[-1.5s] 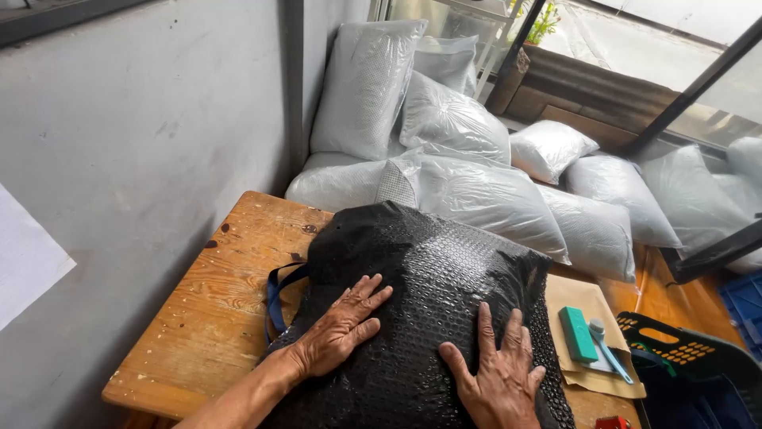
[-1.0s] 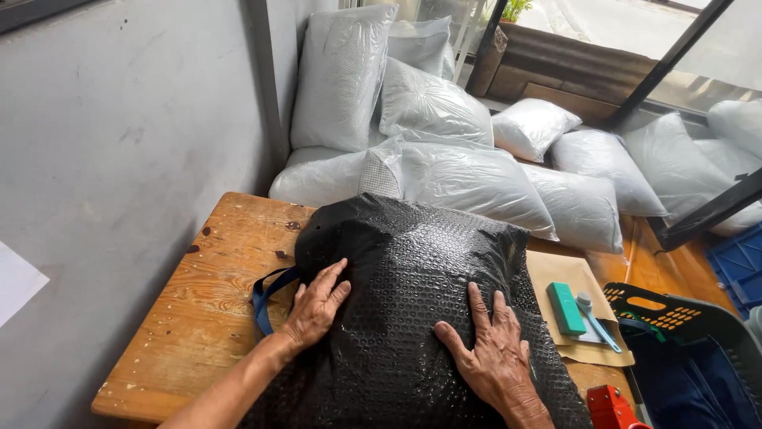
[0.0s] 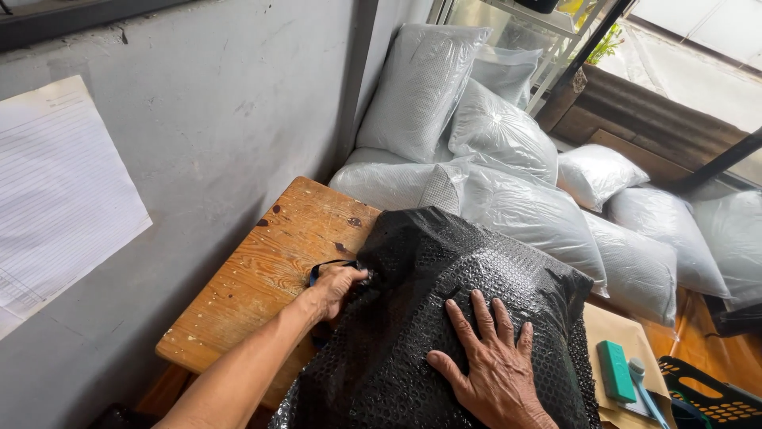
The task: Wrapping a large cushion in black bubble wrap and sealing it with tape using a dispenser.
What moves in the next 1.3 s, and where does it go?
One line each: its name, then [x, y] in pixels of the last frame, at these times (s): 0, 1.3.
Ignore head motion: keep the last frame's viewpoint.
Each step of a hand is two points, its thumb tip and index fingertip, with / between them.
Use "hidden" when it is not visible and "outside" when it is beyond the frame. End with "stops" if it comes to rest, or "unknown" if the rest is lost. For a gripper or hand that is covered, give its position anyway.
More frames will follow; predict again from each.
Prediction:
left hand: [369, 275]/[364, 275] [358, 297]/[359, 293]
right hand: [431, 355]/[449, 302] [602, 369]/[617, 347]

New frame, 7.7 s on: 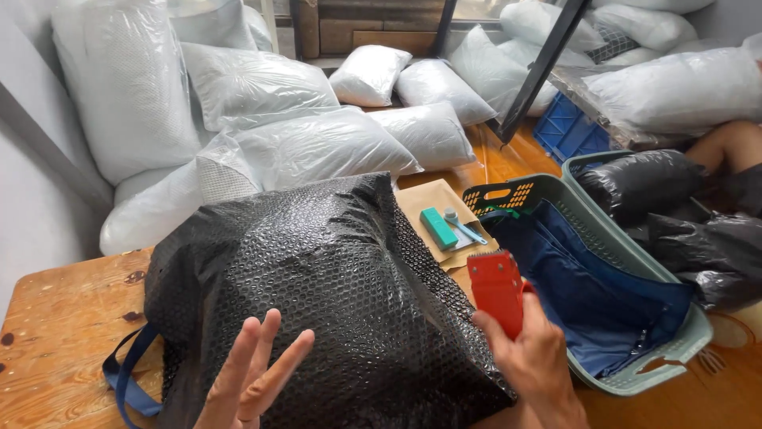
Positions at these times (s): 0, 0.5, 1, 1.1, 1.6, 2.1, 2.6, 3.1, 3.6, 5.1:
cushion in black bubble wrap: [316, 304] [316, 304] [316, 304] [316, 304] [316, 304] [316, 304] [305, 303] [294, 309] [295, 307] [316, 298]
piece of clear tape: hidden [322, 321] [339, 328] [341, 330] [341, 331] [294, 327] [258, 298] [256, 286] [251, 277] [218, 295]
left hand: [275, 428]/[259, 325] [245, 377]/[289, 306] [240, 385]/[305, 307] [248, 398]/[301, 313] outside/[284, 324] [231, 392]/[175, 293] [160, 325]/[154, 350] [204, 293]/[204, 272] [218, 308]/[218, 301] [235, 294]/[226, 284]
right hand: [477, 321]/[503, 311] [490, 315]/[504, 305] [411, 322]/[401, 309] [379, 338]/[362, 324] [369, 336]/[366, 323] [305, 329]/[316, 320] [262, 309]/[273, 241] [262, 295]/[273, 229] [247, 280]/[256, 236] [207, 291]/[230, 246]

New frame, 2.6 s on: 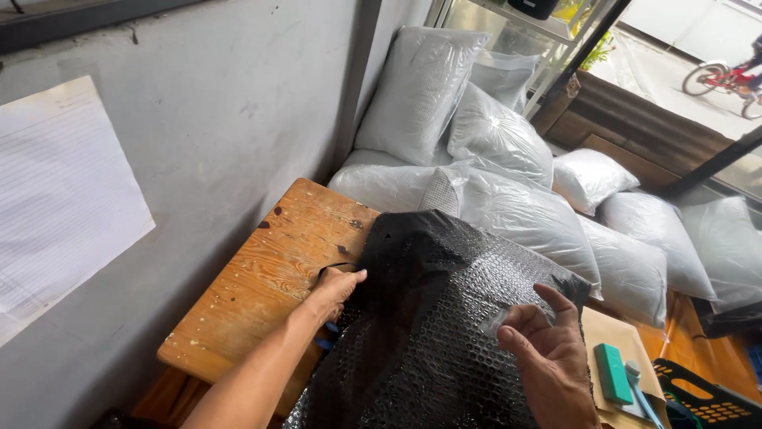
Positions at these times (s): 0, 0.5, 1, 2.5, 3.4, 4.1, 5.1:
piece of clear tape: [498, 321] [488, 307] [481, 295] [433, 286] [428, 294] [429, 294] hidden
left hand: [366, 272]/[351, 286] [443, 281]/[442, 264] [438, 297]/[434, 291] [427, 290]/[422, 277] [424, 290]/[417, 279] stops
right hand: [503, 332]/[536, 287] [493, 318]/[531, 274] [488, 298]/[498, 267] [434, 278]/[463, 257] [430, 292]/[458, 257] [429, 290]/[468, 248] [430, 278]/[466, 257]

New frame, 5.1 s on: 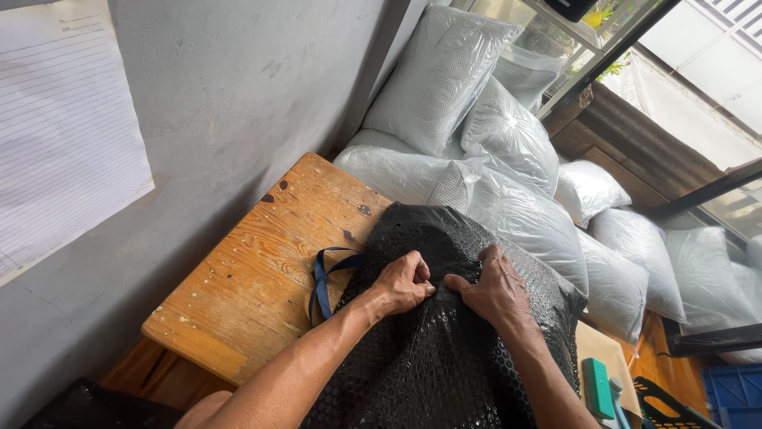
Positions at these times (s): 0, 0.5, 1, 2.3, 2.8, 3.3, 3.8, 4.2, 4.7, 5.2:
cushion in black bubble wrap: [448, 328] [448, 327] [447, 327] [445, 328] [455, 331] [484, 341] [500, 350] [514, 354] [519, 360] [521, 360]
left hand: [431, 290]/[428, 279] [429, 291]/[426, 279] [428, 290]/[424, 277] [430, 284]/[441, 273] [456, 341]/[439, 284] [478, 344]/[461, 287] [470, 350]/[458, 288] [508, 367]/[512, 303] [541, 408]/[550, 344] [582, 380]/[552, 322]
right hand: [442, 277]/[479, 260] [435, 284]/[475, 259] [429, 281]/[475, 258] [461, 286]/[463, 269] [434, 316]/[453, 277] [516, 343]/[535, 309] [568, 379]/[569, 344] [603, 385]/[592, 362] [579, 370]/[575, 390] [559, 369]/[560, 377]

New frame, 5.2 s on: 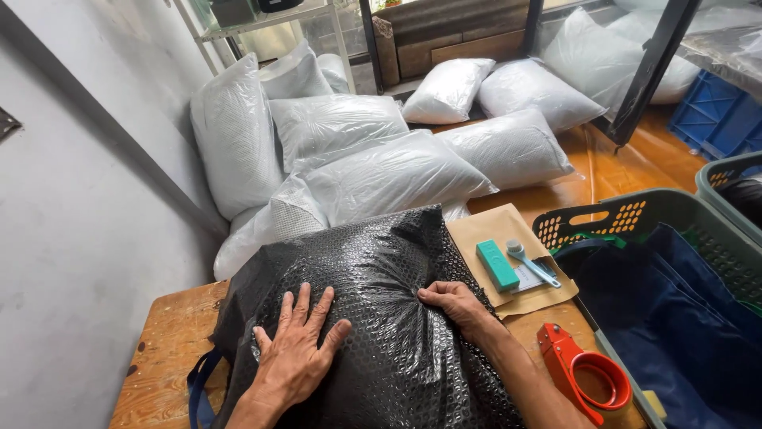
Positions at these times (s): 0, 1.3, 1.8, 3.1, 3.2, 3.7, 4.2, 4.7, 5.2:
cushion in black bubble wrap: [355, 328] [289, 384] [273, 377] [289, 361] [288, 361] [273, 369] [302, 357] [308, 349] [301, 340]
left hand: [349, 323]/[331, 286] [309, 361]/[282, 310] [260, 421]/[268, 360] [213, 364]/[204, 360] [211, 364]/[202, 358] [306, 365]/[305, 315] [318, 368]/[308, 314] [324, 340]/[309, 307] [326, 325]/[323, 295]
right hand: [418, 295]/[425, 300] [361, 408]/[358, 338] outside/[377, 414] [301, 367]/[317, 307] [300, 364]/[318, 304] [321, 345]/[340, 292] [385, 308]/[397, 271] [388, 312]/[402, 289] [332, 344]/[336, 298]

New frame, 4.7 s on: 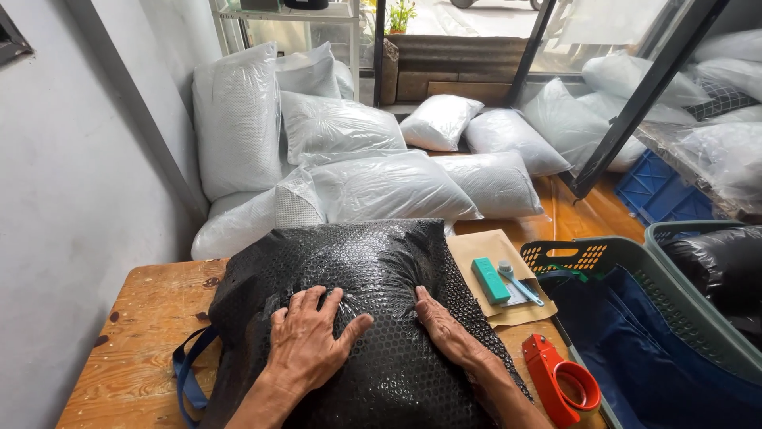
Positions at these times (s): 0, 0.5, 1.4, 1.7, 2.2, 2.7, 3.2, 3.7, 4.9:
cushion in black bubble wrap: [351, 328] [344, 319] [365, 325] [364, 327] [371, 327] [373, 328] [365, 335] [359, 339] [339, 350]
left hand: [366, 321]/[341, 292] [361, 310]/[354, 283] [366, 289]/[357, 280] [381, 285]/[375, 258] [402, 315]/[390, 281] [398, 299]/[383, 267] [379, 274]/[370, 259] [409, 338]/[395, 296] [393, 316]/[383, 282]
right hand: [421, 305]/[421, 289] [363, 329]/[366, 288] [388, 289]/[395, 278] [497, 319]/[505, 313] [449, 412]/[440, 349] outside/[392, 401] outside/[395, 399] outside/[407, 365] [387, 359]/[405, 314]

